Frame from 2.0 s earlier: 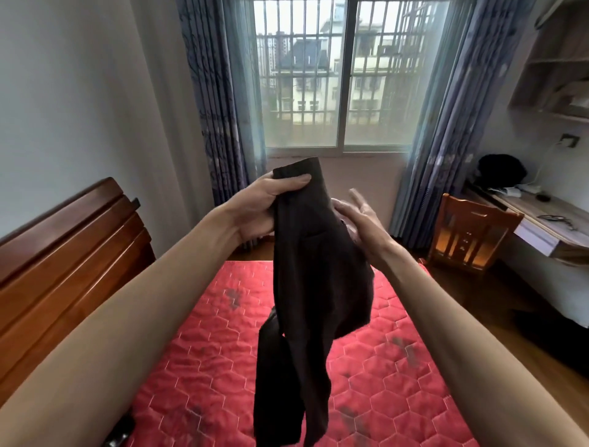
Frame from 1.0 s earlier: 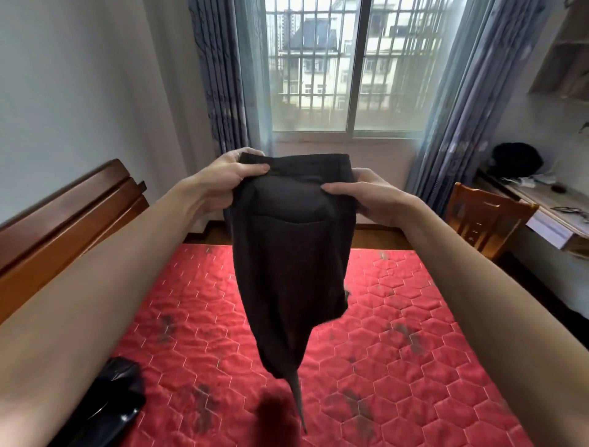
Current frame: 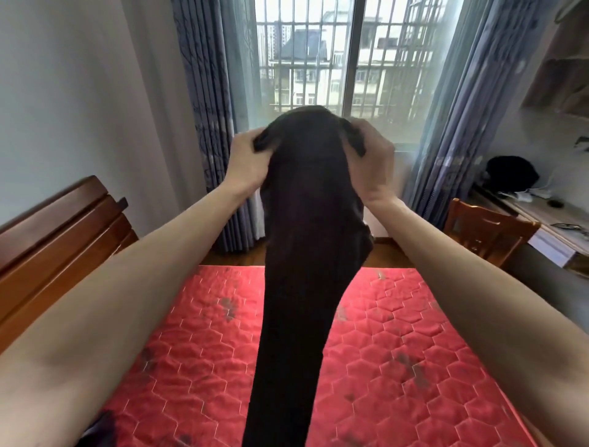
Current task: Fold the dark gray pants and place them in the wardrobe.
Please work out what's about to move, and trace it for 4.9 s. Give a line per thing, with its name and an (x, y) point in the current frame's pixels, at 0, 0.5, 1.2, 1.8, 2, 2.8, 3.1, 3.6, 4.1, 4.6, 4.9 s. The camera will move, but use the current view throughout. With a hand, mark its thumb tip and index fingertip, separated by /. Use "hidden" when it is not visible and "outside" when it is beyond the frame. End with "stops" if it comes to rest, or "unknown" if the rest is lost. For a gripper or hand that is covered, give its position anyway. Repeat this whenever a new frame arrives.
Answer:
dark gray pants: (304, 267) (332, 313) outside outside outside outside outside outside outside outside outside
left hand: (277, 143)/(281, 147) (279, 333)/(299, 306) outside outside outside outside outside outside outside outside outside
right hand: (342, 133)/(343, 124) (355, 319)/(353, 309) outside outside outside outside outside outside outside outside outside

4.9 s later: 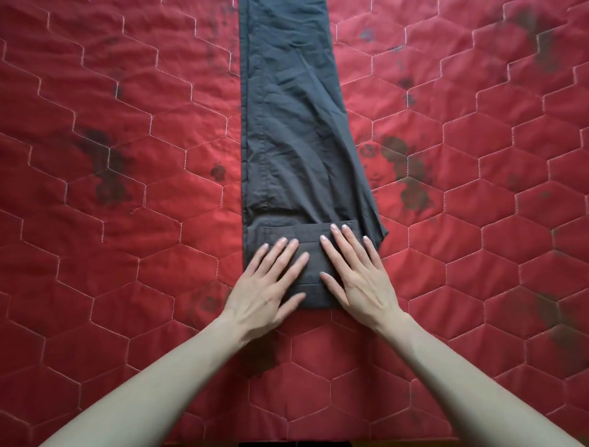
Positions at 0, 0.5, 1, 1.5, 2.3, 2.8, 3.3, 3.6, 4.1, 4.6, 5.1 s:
dark gray pants: (302, 170) (302, 170) (297, 177) (284, 228) (277, 214) (281, 215) (278, 235) (277, 227) (279, 220) (280, 217) (278, 211)
left hand: (302, 291)/(302, 251) (277, 291)/(296, 253) (278, 342)/(299, 292) (266, 333)/(262, 335) (250, 287)/(226, 256) (264, 335)/(272, 286) (253, 337)/(255, 342) (235, 278)/(237, 285) (232, 247)/(219, 223) (280, 292)/(266, 237) (282, 289)/(267, 233)
right hand: (325, 270)/(330, 235) (343, 314)/(336, 250) (361, 346)/(341, 300) (352, 313)/(356, 307) (331, 292)/(343, 245) (353, 327)/(327, 275) (366, 339)/(346, 317) (354, 270)/(349, 255) (343, 219)/(351, 194) (324, 246)/(353, 214) (330, 217)/(346, 209)

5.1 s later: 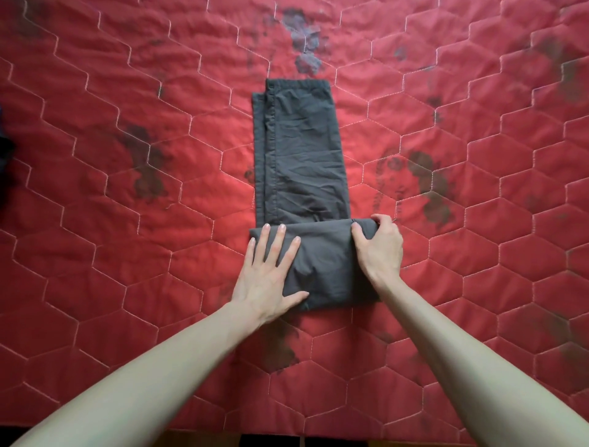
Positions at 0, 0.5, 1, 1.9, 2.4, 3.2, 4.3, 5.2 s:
dark gray pants: (308, 217) (307, 214) (306, 213) (309, 224) (306, 222) (304, 211) (300, 204) (285, 217)
left hand: (308, 291)/(295, 236) (310, 290)/(296, 234) (310, 291)/(294, 237) (248, 279)/(285, 257) (237, 236)/(248, 226) (232, 258)/(269, 225) (240, 194)/(248, 208) (266, 223)/(255, 215)
right hand: (356, 225)/(371, 219) (370, 225)/(361, 233) (355, 222)/(356, 224) (387, 273)/(346, 246) (380, 225)/(360, 223) (386, 221)/(354, 195) (343, 197)/(344, 207) (315, 179)/(317, 184)

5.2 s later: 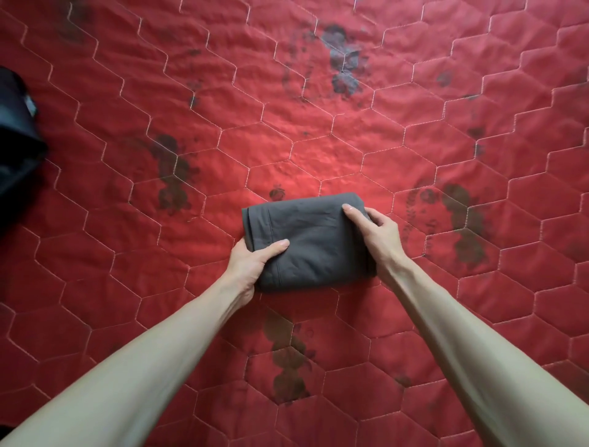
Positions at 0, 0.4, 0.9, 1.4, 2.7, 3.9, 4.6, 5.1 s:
dark gray pants: (308, 242) (315, 239) (295, 213) hidden hidden hidden hidden hidden
left hand: (288, 247)/(277, 236) (287, 237)/(280, 229) (188, 185)/(194, 191) unknown
right hand: (344, 208)/(345, 212) (356, 207)/(349, 212) (428, 113)/(383, 121) unknown

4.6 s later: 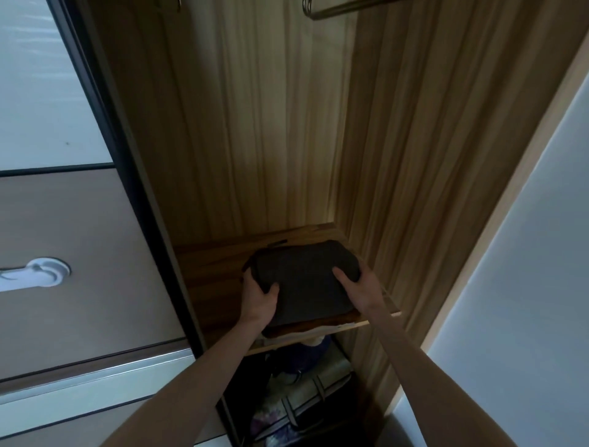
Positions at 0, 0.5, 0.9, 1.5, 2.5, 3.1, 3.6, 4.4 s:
white and beige sliding wardrobe door: (74, 258) (74, 258) (74, 258) (74, 258) (74, 258) outside outside (86, 243)
left hand: (277, 279)/(254, 262) (274, 275)/(253, 261) (295, 285)/(283, 263) (293, 284)/(279, 261) (103, 337)/(71, 287) outside (60, 332)/(5, 266) (179, 311)/(159, 249)
right hand: (333, 266)/(343, 261) (336, 261)/(343, 254) (330, 267)/(340, 246) (321, 272)/(332, 249) (176, 325)/(201, 277) outside (45, 315)/(41, 258) (219, 270)/(248, 225)

